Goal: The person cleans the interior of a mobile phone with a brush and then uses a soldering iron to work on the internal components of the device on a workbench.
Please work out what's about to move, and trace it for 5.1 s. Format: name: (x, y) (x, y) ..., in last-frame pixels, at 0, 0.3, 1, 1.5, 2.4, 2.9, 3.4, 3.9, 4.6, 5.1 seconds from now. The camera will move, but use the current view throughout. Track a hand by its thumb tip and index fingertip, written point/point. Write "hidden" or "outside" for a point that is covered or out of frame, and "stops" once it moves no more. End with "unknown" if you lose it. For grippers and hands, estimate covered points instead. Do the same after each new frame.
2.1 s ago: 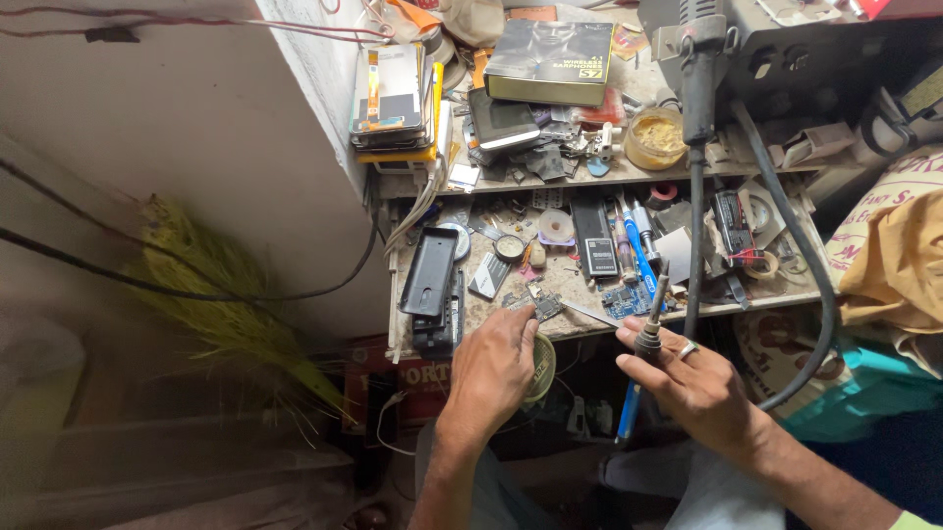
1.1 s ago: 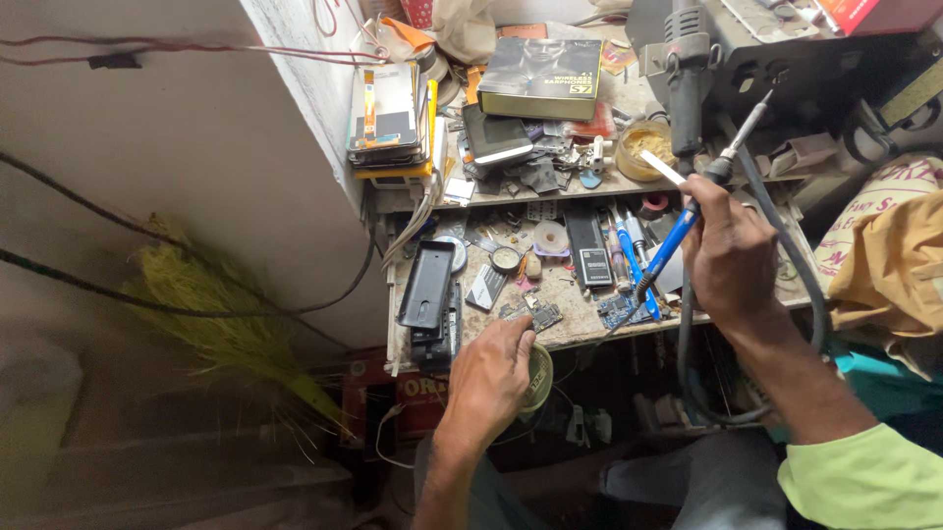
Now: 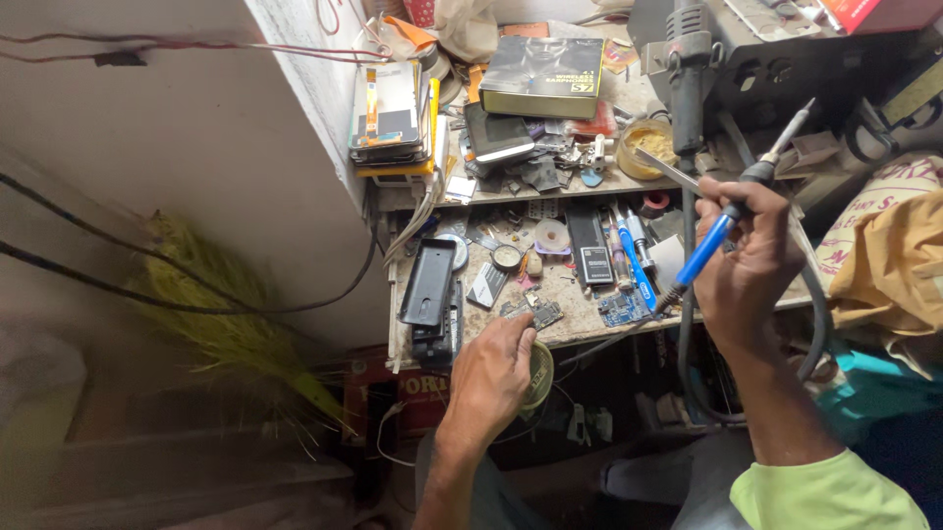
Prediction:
blue soldering iron: (735, 206) (691, 201) (750, 220) (866, 286) (796, 315) (699, 348) (664, 359) (659, 350) (651, 353) (647, 360)
metal tweezers: (678, 175) (681, 171) (709, 186) (760, 232) (699, 263) (497, 307) (495, 313) stops
round greenish jar lid: (532, 374) (533, 374) (534, 371) (615, 136) (648, 133) stops
left hand: (531, 330)/(529, 315) (532, 330)/(529, 315) (532, 329)/(528, 311) (611, 164)/(629, 148) (614, 229)/(608, 215) (524, 310)/(518, 306) (520, 312)/(508, 307) stops
right hand: (708, 198)/(727, 188) (696, 198)/(682, 183) (736, 214)/(747, 196) (807, 272)/(859, 269) (740, 296)/(787, 294) (691, 347)/(679, 308) (630, 335)/(628, 327) (628, 333)/(624, 324) (618, 331)/(615, 319) (613, 338)/(613, 327)

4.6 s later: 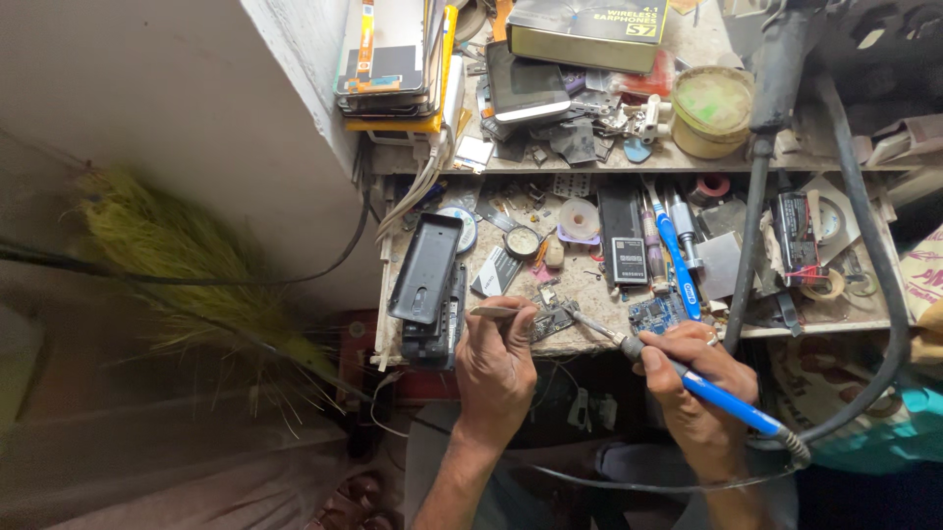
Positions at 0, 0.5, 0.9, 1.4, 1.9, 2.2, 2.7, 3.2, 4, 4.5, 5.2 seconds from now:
blue soldering iron: (685, 378) (679, 387) (676, 388) (687, 389) (689, 388) (690, 387) (689, 387) (690, 388) (699, 388) (698, 388) (433, 447)
left hand: (531, 311)/(519, 309) (533, 310)/(519, 308) (533, 309)/(522, 308) (533, 309)/(521, 307) (534, 309)/(521, 310) (532, 308)/(521, 308) (535, 308)/(521, 309) (534, 309)/(521, 310) (534, 307)/(522, 306) (535, 306)/(521, 308) (352, 402)/(349, 407)
right hand: (648, 348)/(647, 331) (641, 355)/(643, 341) (643, 357)/(644, 343) (652, 356)/(650, 343) (655, 353)/(652, 345) (655, 352)/(653, 343) (654, 352)/(654, 343) (657, 352)/(656, 347) (667, 352)/(661, 353) (661, 350)/(659, 346) (426, 425)/(433, 435)

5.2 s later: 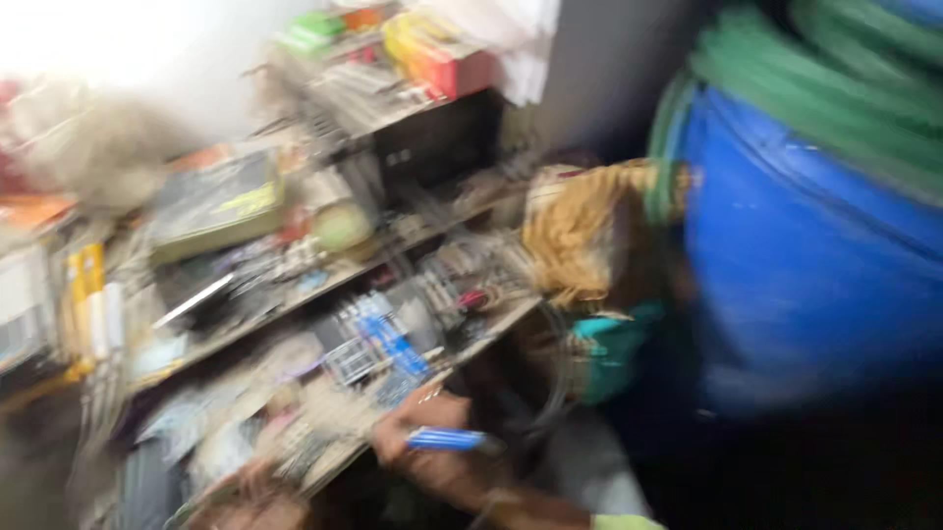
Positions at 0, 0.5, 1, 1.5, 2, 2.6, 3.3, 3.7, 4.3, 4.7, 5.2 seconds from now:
blue soldering iron: (424, 437) (433, 417) (443, 396) (636, 351) (654, 370) stops
left hand: (344, 400)/(341, 404) (301, 432)/(298, 440) (321, 374)/(317, 378) (494, 289)/(480, 286) (508, 297)/(493, 292) stops
right hand: (416, 416)/(424, 426) (367, 455)/(376, 463) (414, 391)/(420, 402) (601, 318)/(603, 330) (618, 333)/(618, 329) stops

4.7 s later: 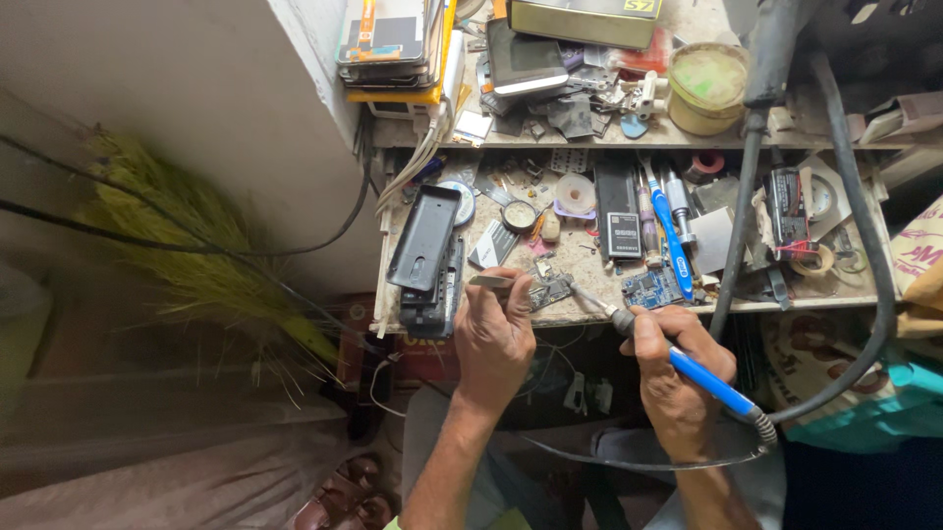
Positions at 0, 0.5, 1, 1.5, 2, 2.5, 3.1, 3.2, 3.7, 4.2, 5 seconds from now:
blue soldering iron: (675, 356) (677, 357) (677, 357) (696, 353) (688, 346) stops

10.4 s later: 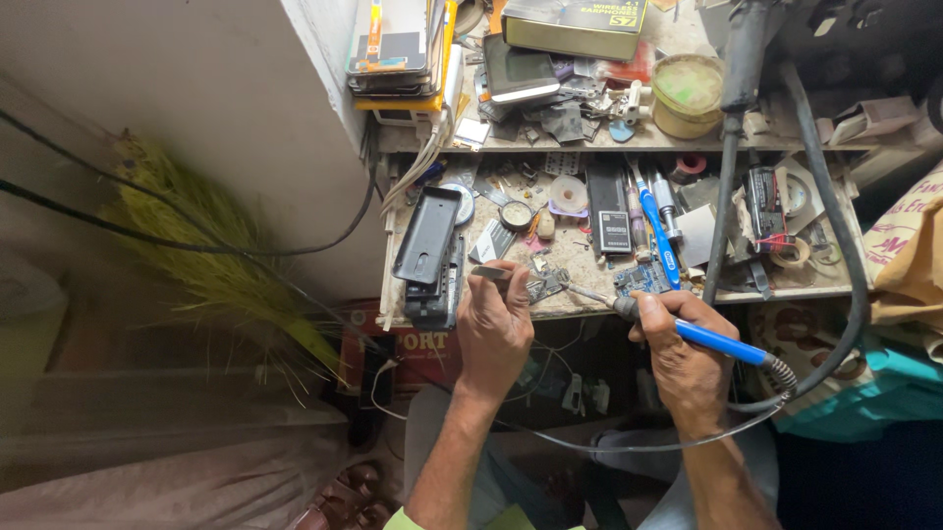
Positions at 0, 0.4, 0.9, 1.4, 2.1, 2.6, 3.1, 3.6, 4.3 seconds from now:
blue soldering iron: (681, 328) (677, 329) (675, 327) (678, 329) (680, 328) (688, 319) (688, 309) (716, 273) (713, 280)
metal tweezers: (495, 272) (495, 273) (496, 273) (497, 273) (495, 271) (497, 273) (495, 272) (493, 275) (554, 267)
left hand: (526, 274)/(510, 272) (525, 273)/(509, 272) (525, 275)/(511, 273) (526, 274)/(511, 273) (526, 274)/(510, 272) (525, 273)/(509, 272) (524, 272)/(511, 271) (522, 274)/(509, 275) (522, 283)/(543, 243)
right hand: (645, 298)/(635, 305) (642, 298)/(634, 304) (641, 299)/(634, 305) (641, 298)/(634, 306) (644, 295)/(635, 302) (650, 289)/(645, 298) (650, 284)/(643, 292) (672, 265)/(662, 250) (675, 271)/(664, 263)

